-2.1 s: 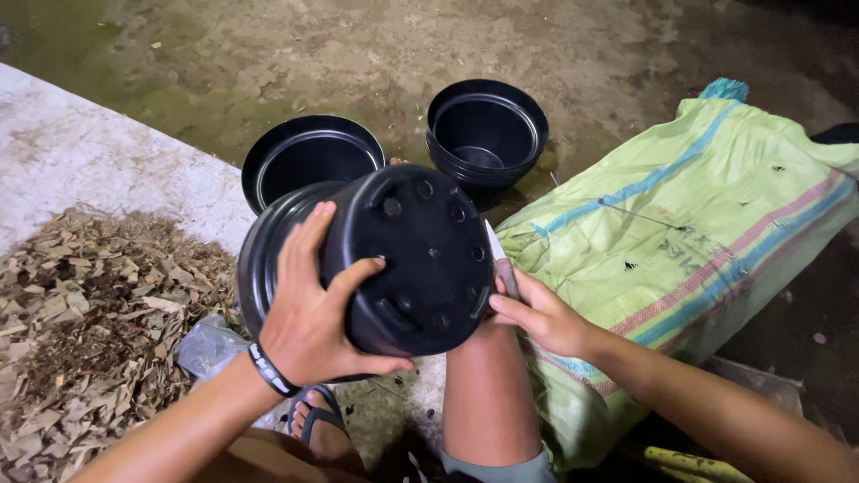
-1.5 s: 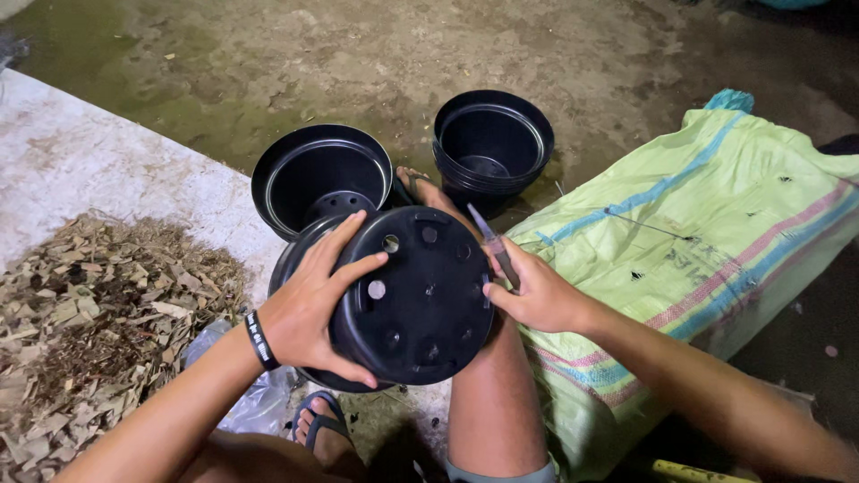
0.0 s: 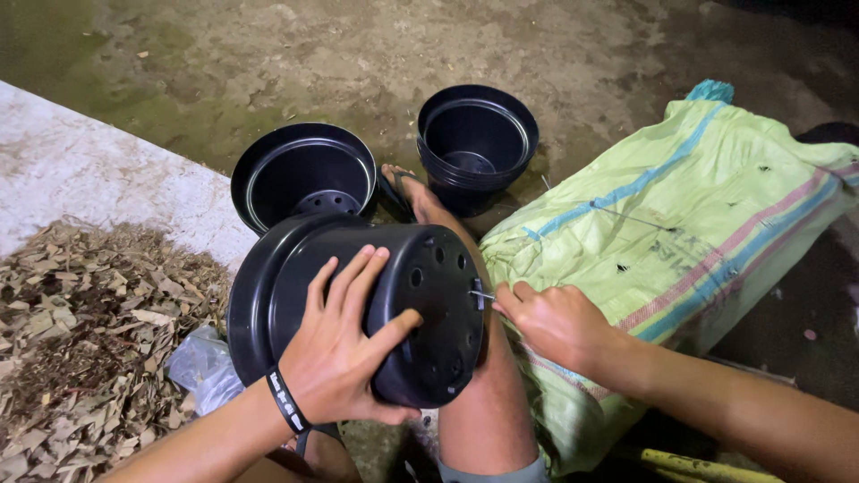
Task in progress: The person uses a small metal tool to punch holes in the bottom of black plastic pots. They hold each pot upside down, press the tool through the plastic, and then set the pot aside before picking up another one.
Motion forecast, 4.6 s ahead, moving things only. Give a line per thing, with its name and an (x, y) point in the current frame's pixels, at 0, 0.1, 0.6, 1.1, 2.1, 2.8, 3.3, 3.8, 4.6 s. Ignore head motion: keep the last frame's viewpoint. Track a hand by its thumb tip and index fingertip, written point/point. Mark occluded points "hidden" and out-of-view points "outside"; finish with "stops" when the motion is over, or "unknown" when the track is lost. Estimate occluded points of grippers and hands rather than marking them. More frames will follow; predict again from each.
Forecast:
black plastic pot: (356, 309) (359, 310) (362, 306) (360, 299) (361, 294) (372, 299) (378, 302) (373, 295) (372, 303)
small metal knife: (497, 298) (500, 297) (499, 294) (497, 312) (497, 323) (501, 321) (505, 317) (505, 310) (506, 300)
left hand: (410, 418)/(417, 311) (404, 420)/(419, 316) (410, 417)/(419, 314) (396, 423)/(429, 336) (402, 416)/(417, 338) (407, 423)/(427, 337) (412, 425)/(429, 330) (401, 424)/(428, 341) (407, 409)/(408, 294)
right hand: (504, 310)/(515, 299) (504, 305)/(517, 303) (530, 314)/(511, 284) (496, 310)/(493, 314) (491, 311)/(508, 337) (497, 328)/(512, 332) (509, 328)/(516, 321) (496, 308)/(498, 322) (517, 311)/(504, 284)

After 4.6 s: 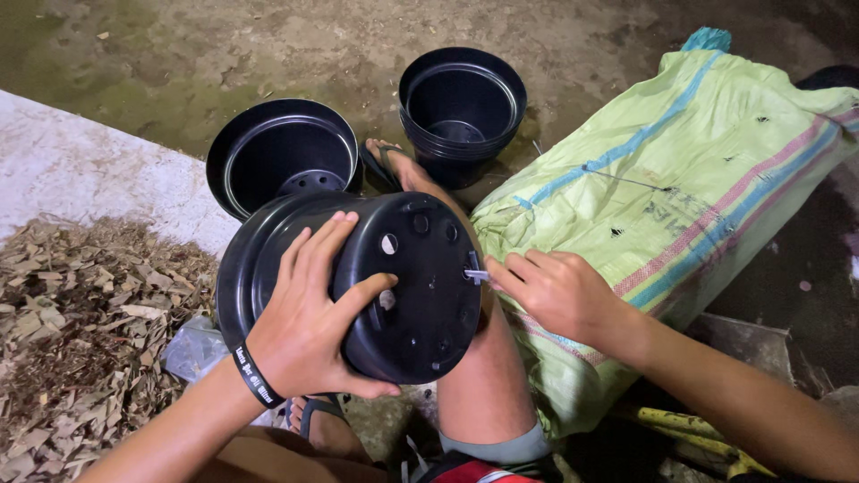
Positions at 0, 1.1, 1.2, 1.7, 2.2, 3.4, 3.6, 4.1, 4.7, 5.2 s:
black plastic pot: (352, 287) (354, 290) (355, 289) (354, 289) (346, 283) (358, 264) (350, 250) (356, 309) (351, 300) (360, 304)
small metal knife: (493, 276) (514, 260) (510, 260) (495, 273) (493, 274) (501, 246) (496, 230) (502, 241) (512, 274) (496, 270)
left hand: (395, 391)/(389, 276) (393, 376)/(373, 256) (392, 376)/(372, 256) (402, 395)/(387, 279) (403, 401)/(416, 309) (391, 360)/(348, 248) (398, 348)/(356, 252) (351, 361)/(327, 215) (358, 405)/(376, 274) (371, 407)/(374, 241)
right hand: (504, 287)/(490, 260) (520, 273)/(525, 257) (517, 276)/(518, 256) (493, 286)/(496, 262) (491, 284)/(499, 273) (491, 271)/(477, 268) (478, 272)/(476, 262) (489, 251)/(499, 259) (523, 289)/(518, 261) (526, 287)/(498, 247)

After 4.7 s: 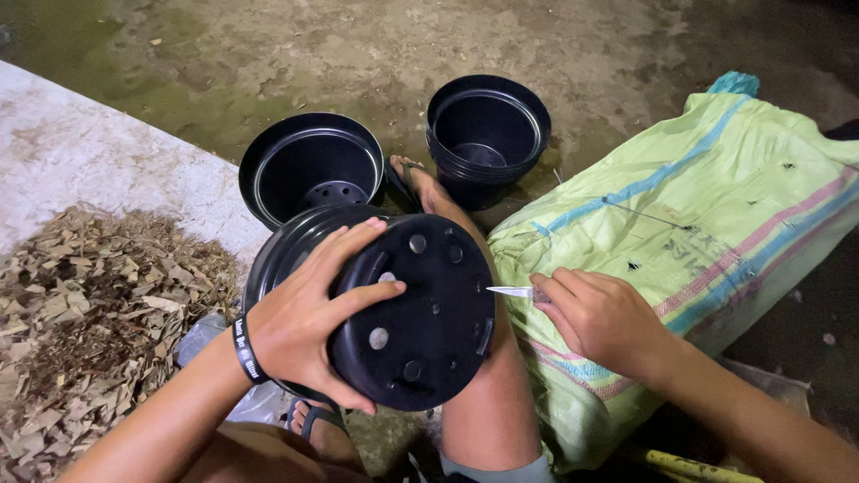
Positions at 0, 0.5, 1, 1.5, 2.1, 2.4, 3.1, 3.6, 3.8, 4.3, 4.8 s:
small metal knife: (529, 293) (513, 288) (505, 284) (509, 288) (502, 284) (497, 287) (497, 286) (502, 286) (499, 283) (501, 297) (503, 305)
left hand: (371, 412)/(397, 283) (384, 415)/(398, 251) (407, 411)/(412, 287) (408, 414)/(417, 289) (409, 413)/(425, 294) (410, 417)/(426, 297) (416, 421)/(433, 308) (415, 421)/(429, 301) (414, 421)/(429, 305) (413, 424)/(436, 319) (405, 429)/(433, 335)
right hand: (540, 309)/(536, 280) (543, 306)/(517, 265) (506, 294)/(515, 263) (516, 302)/(520, 289) (529, 297)/(503, 265) (500, 297)/(506, 284) (524, 303)/(517, 288) (528, 299)/(516, 282) (532, 299)/(526, 280) (503, 296)/(521, 310) (500, 303)/(511, 321)

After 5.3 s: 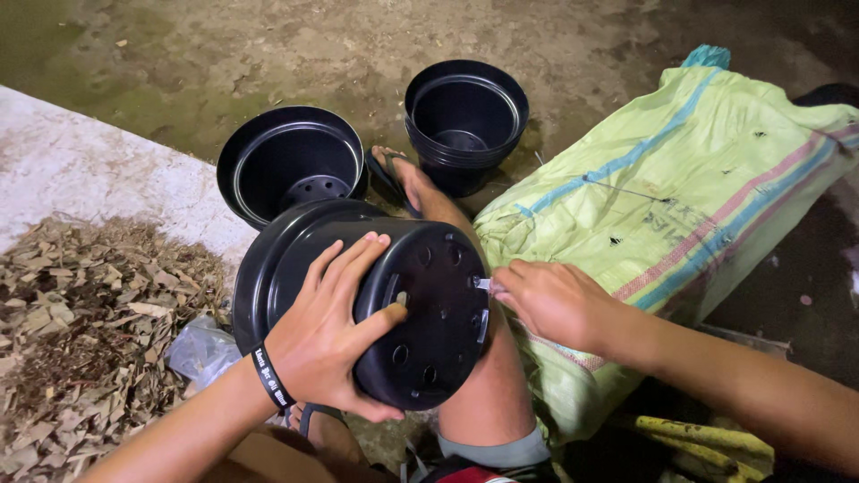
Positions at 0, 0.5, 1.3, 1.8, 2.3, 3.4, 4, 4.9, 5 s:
black plastic pot: (361, 302) (361, 300) (358, 301) (366, 305) (368, 307) (343, 313) stops
small metal knife: (493, 286) (495, 287) (487, 286) (489, 284) (483, 278) (493, 287) (469, 297) stops
left hand: (398, 413)/(404, 307) (395, 414)/(401, 305) (399, 420)/(414, 320) (393, 407)/(390, 288) (398, 407)/(393, 288) (376, 379)/(361, 266) (371, 377)/(357, 265) (395, 399)/(391, 282) (396, 394)/(382, 277)
right hand: (502, 297)/(506, 287) (492, 294)/(500, 303) (488, 285)/(500, 297) (488, 287)/(490, 304) (486, 281)/(489, 293) (509, 300)/(509, 284) (509, 308)/(467, 275) (473, 299)/(499, 309) (481, 297)/(495, 296)

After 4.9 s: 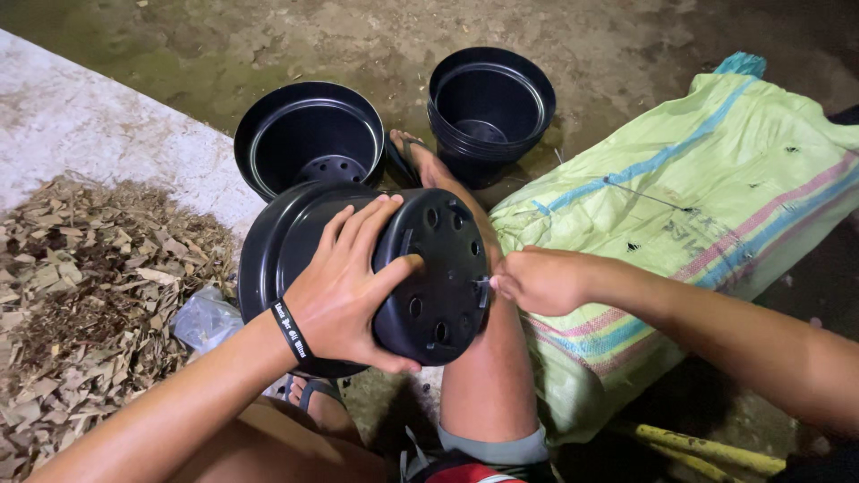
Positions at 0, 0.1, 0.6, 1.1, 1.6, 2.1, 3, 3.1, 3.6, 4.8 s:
small metal knife: (491, 282) (491, 279) (494, 287) (490, 275) (493, 301) (492, 291) (491, 294) (491, 298) (491, 293) (503, 294)
left hand: (411, 371)/(416, 257) (412, 367)/(408, 252) (417, 373)/(422, 265) (414, 370)/(412, 262) (410, 379)/(420, 283) (417, 372)/(412, 268) (417, 370)/(411, 265) (416, 377)/(416, 272) (412, 374)/(417, 269) (413, 366)/(405, 254)
right hand: (490, 285)/(514, 297) (499, 284)/(511, 284) (504, 289)/(516, 296) (513, 292)/(511, 281) (498, 296)/(515, 321) (525, 302)/(503, 264) (515, 300)/(516, 293) (497, 306)/(507, 302) (492, 293)/(495, 319) (504, 307)/(503, 297)

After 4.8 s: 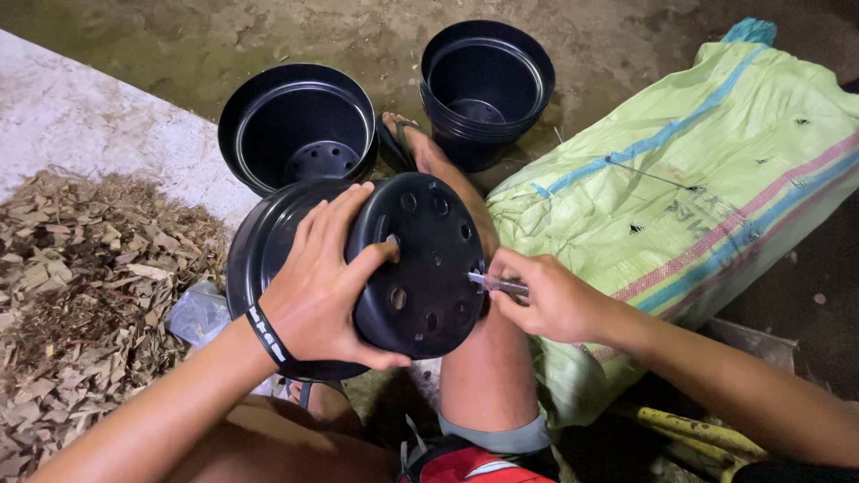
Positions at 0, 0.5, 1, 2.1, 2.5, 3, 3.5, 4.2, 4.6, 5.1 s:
black plastic pot: (358, 275) (357, 280) (355, 276) (362, 244) (361, 262) (354, 264) (355, 263) (361, 258) (358, 255) (356, 252)
small metal knife: (497, 283) (482, 276) (488, 276) (501, 213) (494, 235) (500, 284) (499, 289) (496, 276) stops
left hand: (403, 361)/(391, 247) (401, 360)/(389, 244) (401, 372)/(391, 257) (379, 335)/(349, 230) (354, 340)/(328, 184) (362, 347)/(352, 205) (377, 348)/(359, 210) (383, 341)/(360, 201) (391, 348)/(375, 215) (399, 348)/(386, 220)
right hand: (498, 297)/(497, 286) (511, 285)/(491, 253) (493, 276)/(497, 287) (472, 246)/(469, 219) (489, 249)/(486, 222) (510, 305)/(513, 285) (509, 308)/(506, 274) (540, 308)/(504, 260) (533, 297)/(501, 258) (504, 283)/(518, 283)

